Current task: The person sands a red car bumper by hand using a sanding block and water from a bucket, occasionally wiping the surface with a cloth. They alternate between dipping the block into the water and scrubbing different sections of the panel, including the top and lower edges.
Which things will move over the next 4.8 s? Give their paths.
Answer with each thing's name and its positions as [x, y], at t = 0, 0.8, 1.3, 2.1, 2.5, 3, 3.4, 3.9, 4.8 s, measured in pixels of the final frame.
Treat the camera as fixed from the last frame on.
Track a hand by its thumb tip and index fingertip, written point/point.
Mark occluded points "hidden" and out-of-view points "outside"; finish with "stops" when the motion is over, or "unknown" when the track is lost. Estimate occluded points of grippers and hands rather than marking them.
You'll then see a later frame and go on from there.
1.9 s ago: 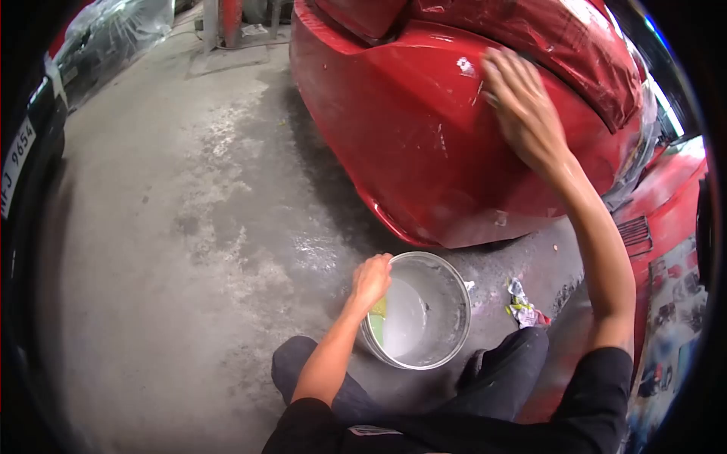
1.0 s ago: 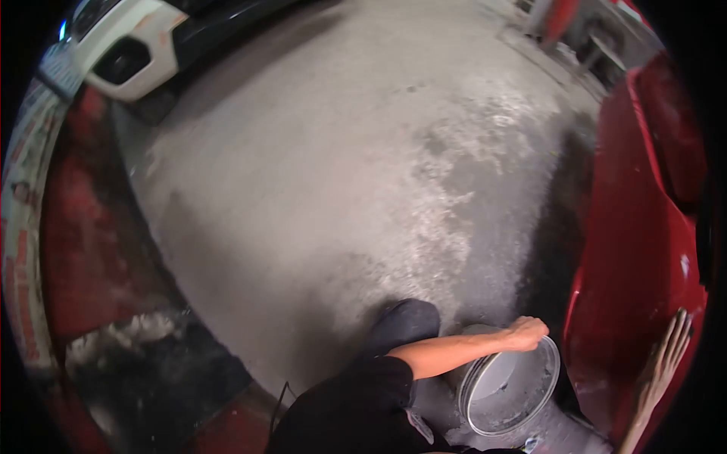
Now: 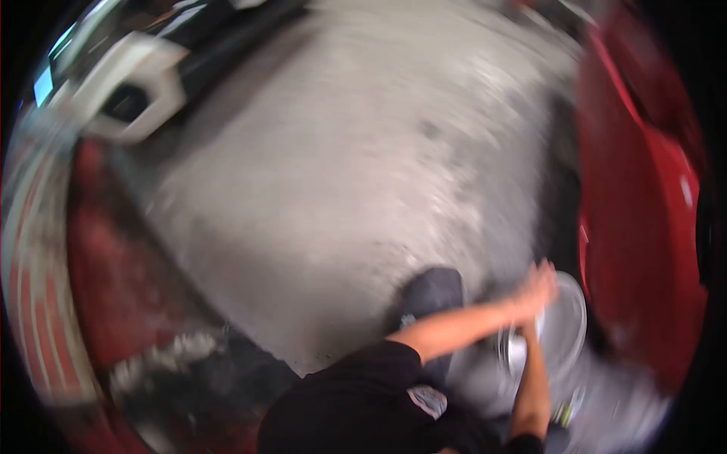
gray-green sandpaper pad: hidden [614, 242] hidden hidden hidden [595, 169] [595, 190] [594, 182] [594, 182]
left hand: [546, 294]/[553, 281] [621, 248]/[623, 232] [641, 137]/[627, 136] [629, 168]/[626, 150] [613, 211]/[606, 188] [597, 173]/[595, 158] [594, 203]/[593, 184] [596, 191]/[595, 172] [596, 190]/[595, 172]
right hand: [516, 310]/[515, 306] [680, 312]/[685, 294] unknown

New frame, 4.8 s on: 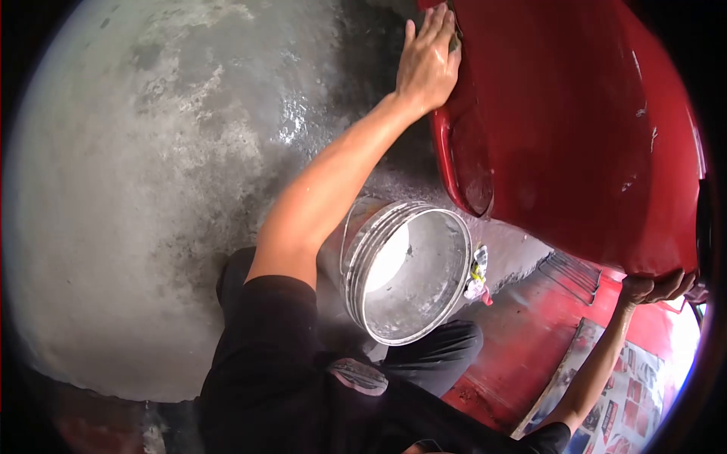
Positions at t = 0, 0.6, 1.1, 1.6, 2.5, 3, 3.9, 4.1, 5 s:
gray-green sandpaper pad: [453, 34] [434, 58] [455, 39] outside [490, 39] [539, 105] [590, 243] hidden hidden
left hand: [460, 48]/[453, 16] [446, 63]/[429, 35] [470, 74]/[460, 36] [568, 17]/outside [525, 45]/[497, 12] [512, 64]/[483, 32] [588, 245]/[612, 222] [652, 194]/[663, 139] unknown
right hand: [654, 283]/[685, 260] [657, 281]/[687, 256] [657, 285]/[689, 262] [652, 282]/[685, 263] [658, 286]/[686, 267] [657, 273]/[682, 267] [657, 282]/[682, 273] [656, 282]/[682, 277] [666, 264]/[676, 244]

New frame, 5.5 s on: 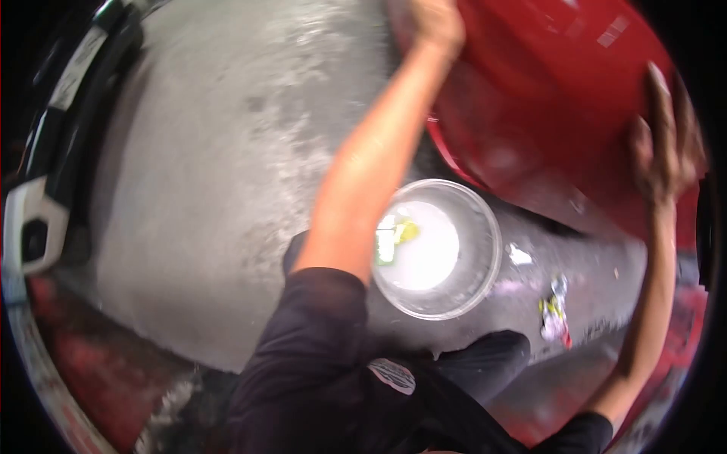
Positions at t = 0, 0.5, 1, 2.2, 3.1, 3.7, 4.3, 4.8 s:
paint-stained water bucket: [435, 249] [435, 249] [435, 249] [435, 249] [435, 249] [417, 237] [411, 240] [427, 246]
gray-green sandpaper pad: hidden hidden hidden [495, 238] [493, 260] [641, 235] [617, 218] [596, 228]
left hand: [471, 1]/outside [426, 25]/[431, 23] outside [484, 239]/[506, 222] [505, 257]/[503, 253] [417, 204]/[420, 177] [408, 195]/[405, 185] [412, 196]/[409, 184]
right hand: [644, 107]/[650, 67] [643, 113]/[653, 70] [648, 114]/[655, 63] [620, 185]/[648, 146] [495, 268]/[507, 232] [648, 213]/[661, 235] [615, 202]/[639, 207] [605, 215]/[614, 232]

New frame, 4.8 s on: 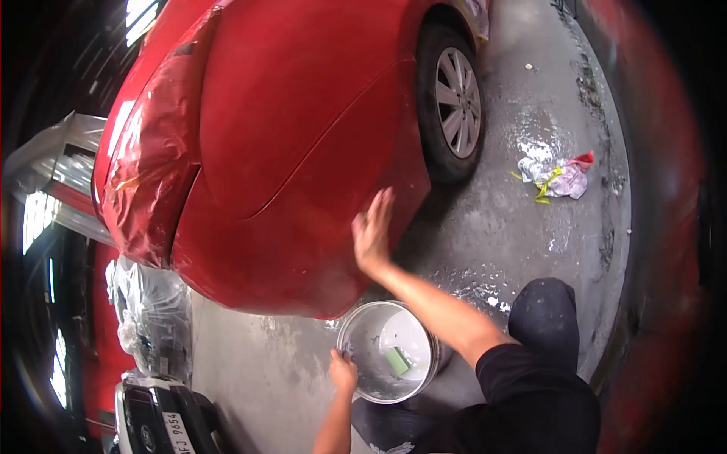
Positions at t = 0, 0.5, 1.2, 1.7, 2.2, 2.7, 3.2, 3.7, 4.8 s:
gray-green sandpaper pad: [373, 218] hidden hidden [382, 326] [320, 234] [236, 14] outside outside [241, 14]
yellow cloth: hidden hidden [404, 352] [362, 338] [284, 257] [237, 21] outside [291, 2] [264, 4]
left hand: [345, 350]/[337, 349] [393, 354]/[393, 338] [391, 340]/[392, 334] [343, 335]/[336, 325] [167, 295]/[157, 270] [119, 70]/[129, 45] [167, 34]/[182, 10] stops
right hand: [359, 209]/[384, 184] [382, 327]/[367, 310] [388, 325]/[377, 317] [373, 326]/[377, 326] [296, 238]/[317, 227] [215, 38]/[236, 11] outside [271, 3]/outside [226, 41]/outside

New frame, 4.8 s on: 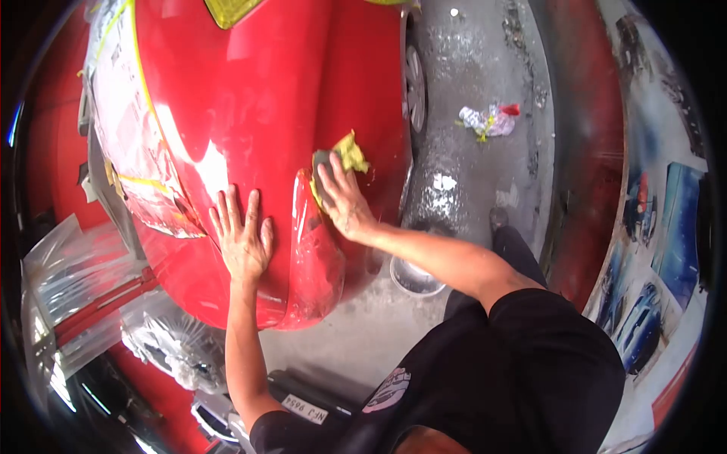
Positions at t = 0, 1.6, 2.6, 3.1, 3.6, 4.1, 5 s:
gray-green sandpaper pad: [324, 170] hidden hidden hidden hidden [342, 176] [283, 344]
yellow cloth: [344, 160] hidden [412, 164] [426, 191] [445, 228] [353, 207] [263, 339]

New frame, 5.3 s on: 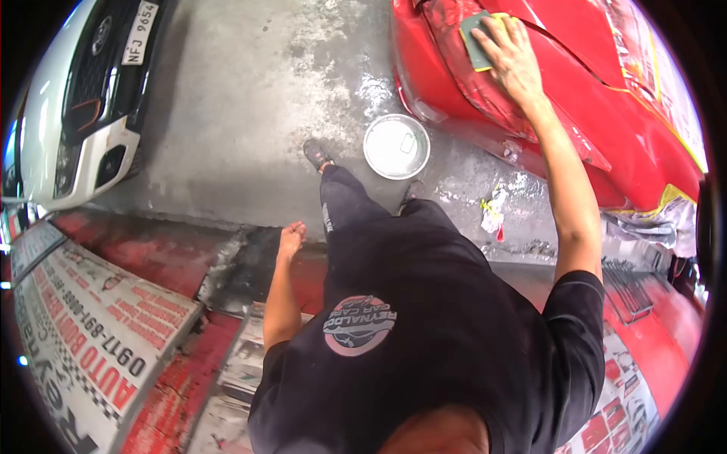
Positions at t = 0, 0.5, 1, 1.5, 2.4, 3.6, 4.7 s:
gray-green sandpaper pad: [477, 40] [470, 36] [468, 34] [466, 31] hidden hidden [341, 39]
yellow cloth: [496, 25] [494, 23] [496, 21] [499, 23] hidden hidden [338, 36]
left hand: [302, 221]/[302, 218] [227, 144]/[230, 145] [218, 140]/[223, 141] [201, 145]/[206, 147] [214, 14]/[219, 18] outside [295, 1]/[297, 5]
right hand: [497, 55]/[475, 23] [490, 46]/[470, 16] [485, 49]/[469, 15] [480, 47]/[469, 14] unknown

